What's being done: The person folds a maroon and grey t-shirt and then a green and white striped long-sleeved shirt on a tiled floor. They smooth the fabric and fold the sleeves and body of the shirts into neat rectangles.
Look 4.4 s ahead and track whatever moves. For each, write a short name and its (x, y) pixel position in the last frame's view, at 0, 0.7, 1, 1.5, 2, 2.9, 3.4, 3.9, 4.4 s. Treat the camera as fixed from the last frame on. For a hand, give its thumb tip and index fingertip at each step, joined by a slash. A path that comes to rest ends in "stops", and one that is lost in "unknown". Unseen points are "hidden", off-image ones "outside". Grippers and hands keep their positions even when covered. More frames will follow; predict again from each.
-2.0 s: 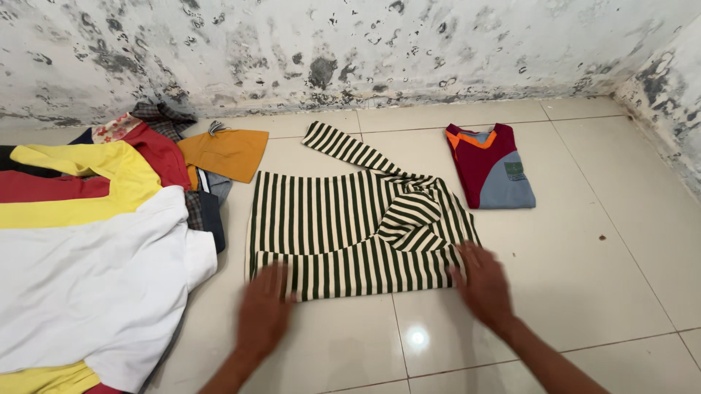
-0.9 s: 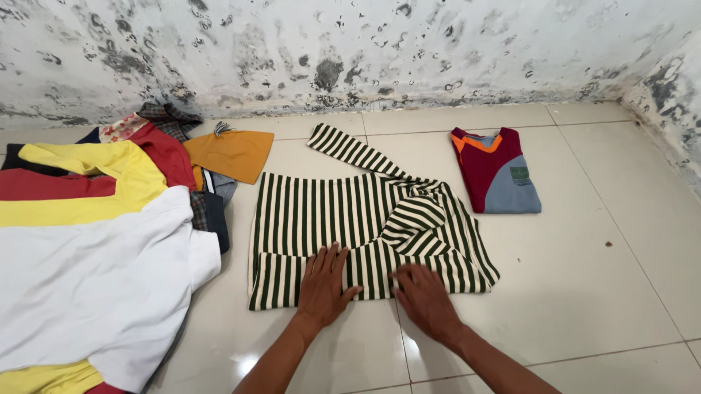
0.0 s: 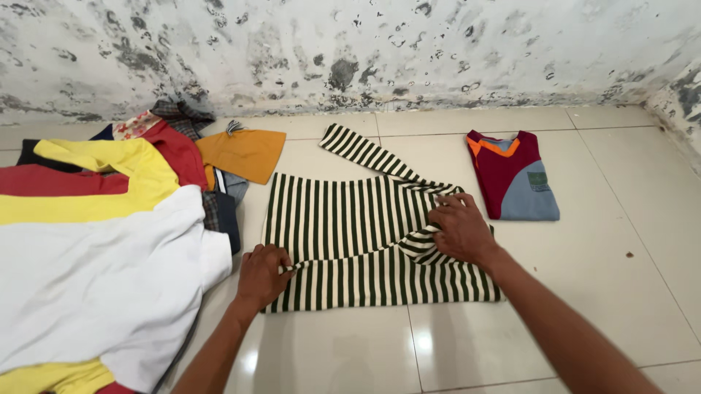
green and white striped long-sleeved shirt: (375, 238) (380, 271) (377, 259) (377, 242) (375, 241) (375, 246) (375, 242) stops
left hand: (290, 273)/(284, 268) (270, 373)/(275, 366) (279, 331)/(273, 329) (285, 273)/(268, 266) (282, 279)/(270, 297) (293, 280)/(277, 280) (274, 277)/(270, 283) (278, 277)/(268, 276) (389, 309)/(384, 278)
right hand: (442, 233)/(435, 220) (472, 381)/(455, 370) (465, 308)/(459, 302) (464, 229)/(476, 222) (476, 274)/(483, 281) (465, 267)/(480, 275) (471, 262)/(480, 272) (469, 267)/(480, 269) (389, 303)/(386, 271)

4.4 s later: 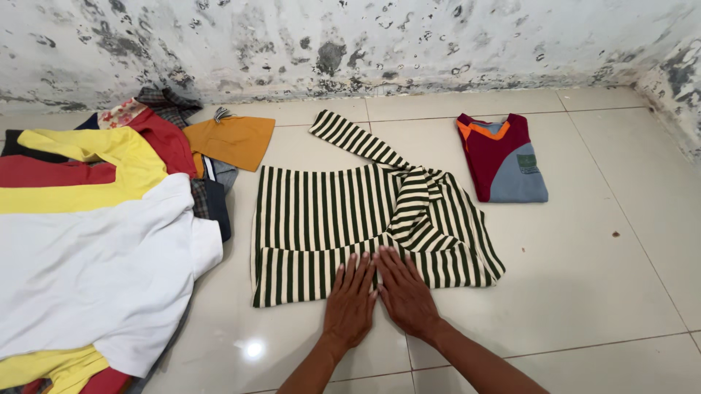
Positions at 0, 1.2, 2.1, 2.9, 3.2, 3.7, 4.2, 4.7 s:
left hand: (378, 292)/(373, 262) (298, 275)/(279, 244) (318, 273)/(302, 243) (318, 272)/(301, 242) (345, 245)/(361, 224) (425, 237)/(444, 212) (403, 202)/(400, 208) (357, 260)/(359, 226)
right hand: (378, 286)/(375, 255) (385, 291)/(387, 255) (416, 287)/(432, 249) (416, 274)/(435, 238) stops

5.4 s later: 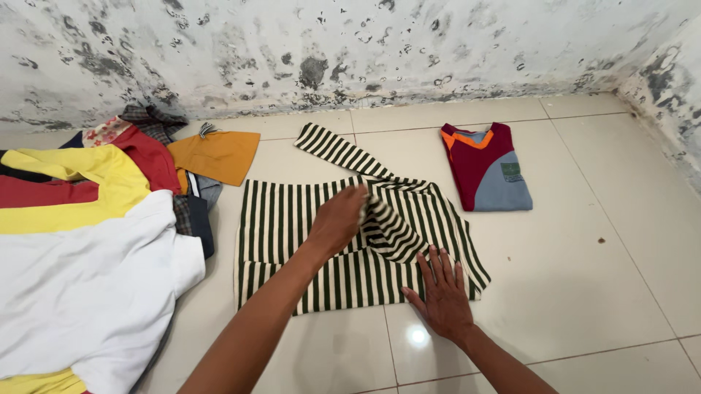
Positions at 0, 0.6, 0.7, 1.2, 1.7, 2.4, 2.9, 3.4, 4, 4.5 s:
left hand: (357, 208)/(361, 204) (384, 187)/(384, 190) (385, 189)/(384, 192) (320, 284)/(349, 269) (304, 291)/(315, 280) (257, 294)/(256, 269) (269, 275)/(260, 271) (262, 259)/(259, 258) (364, 244)/(361, 237) (368, 235)/(362, 239)
right hand: (404, 290)/(422, 253) (400, 283)/(401, 259) (395, 280)/(388, 259) (395, 282)/(390, 271) (424, 252)/(417, 261) (433, 274)/(433, 283) (435, 283)/(435, 290) (444, 281)/(448, 288) (458, 285)/(458, 263) (459, 278)/(453, 270)

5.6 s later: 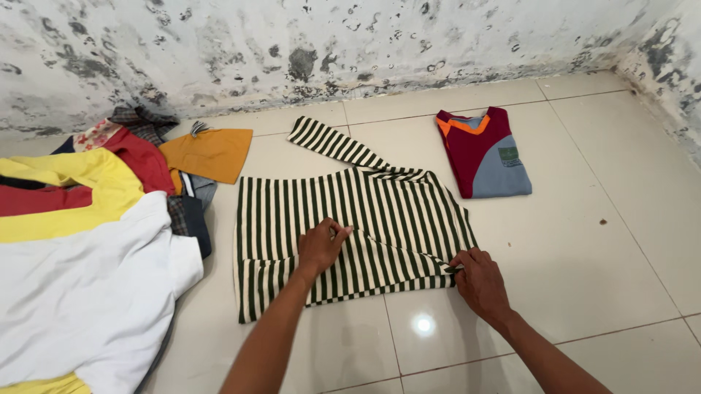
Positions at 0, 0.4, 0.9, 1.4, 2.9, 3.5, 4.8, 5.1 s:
left hand: (350, 230)/(338, 239) (310, 265)/(287, 256) (282, 276)/(264, 271) (266, 264)/(259, 263) (315, 281)/(292, 250) (376, 306)/(367, 267) (307, 293)/(296, 261) (294, 286)/(271, 256)
right hand: (464, 274)/(456, 267) (431, 256)/(421, 243) (363, 240)/(365, 227) (366, 237)/(368, 232) (448, 286)/(475, 249) (434, 279)/(435, 250) (389, 288)/(403, 249) (389, 287)/(405, 249)

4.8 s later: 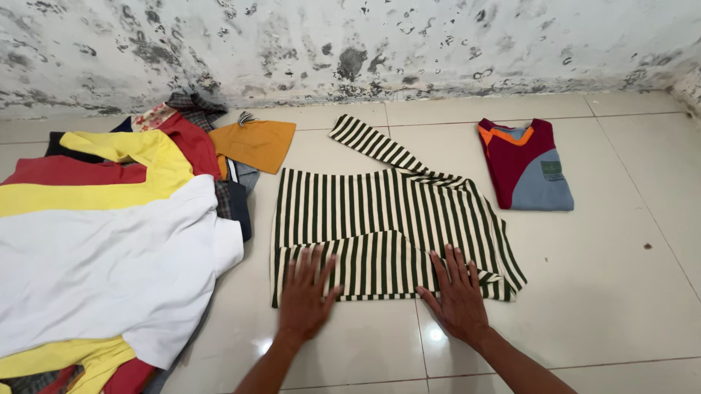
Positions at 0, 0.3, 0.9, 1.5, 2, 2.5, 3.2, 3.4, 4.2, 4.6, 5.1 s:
green and white striped long-sleeved shirt: (391, 234) (391, 234) (391, 234) (391, 234) (391, 234) (391, 234) (386, 255) stops
left hand: (338, 286)/(330, 254) (326, 278)/(306, 246) (345, 266)/(326, 235) (315, 264)/(300, 237) (323, 269)/(303, 239) (318, 251)/(304, 224) (282, 266)/(279, 256) (282, 273)/(276, 264) (330, 296)/(312, 259) stops
right hand: (419, 290)/(436, 253) (419, 288)/(437, 252) (378, 268)/(387, 234) (378, 273)/(386, 240) (379, 287)/(391, 252) (391, 281)/(401, 246) (375, 290)/(380, 254) (376, 290)/(379, 256) (402, 305)/(418, 265) (449, 316)/(478, 268) (434, 339)/(458, 284)

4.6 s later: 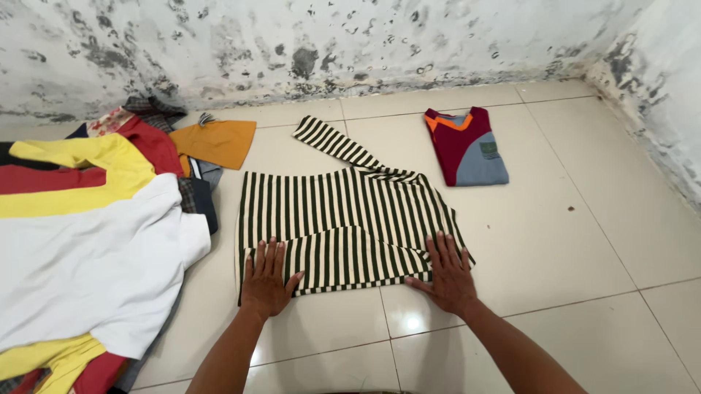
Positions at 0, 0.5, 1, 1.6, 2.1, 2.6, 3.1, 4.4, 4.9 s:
left hand: (300, 272)/(280, 242) (300, 270)/(281, 239) (300, 271)/(285, 240) (331, 272)/(317, 236) (332, 275)/(317, 239) (332, 275)/(317, 239) (334, 251)/(315, 226) (265, 194)/(261, 165) (254, 190)/(255, 187)
right hand: (407, 281)/(430, 237) (393, 301)/(411, 251) (392, 267)/(408, 230) (383, 264)/(401, 230) (386, 267)/(401, 233) (385, 266)/(401, 232) (379, 254)/(396, 221) (385, 176)/(388, 160) (391, 164)/(393, 168)

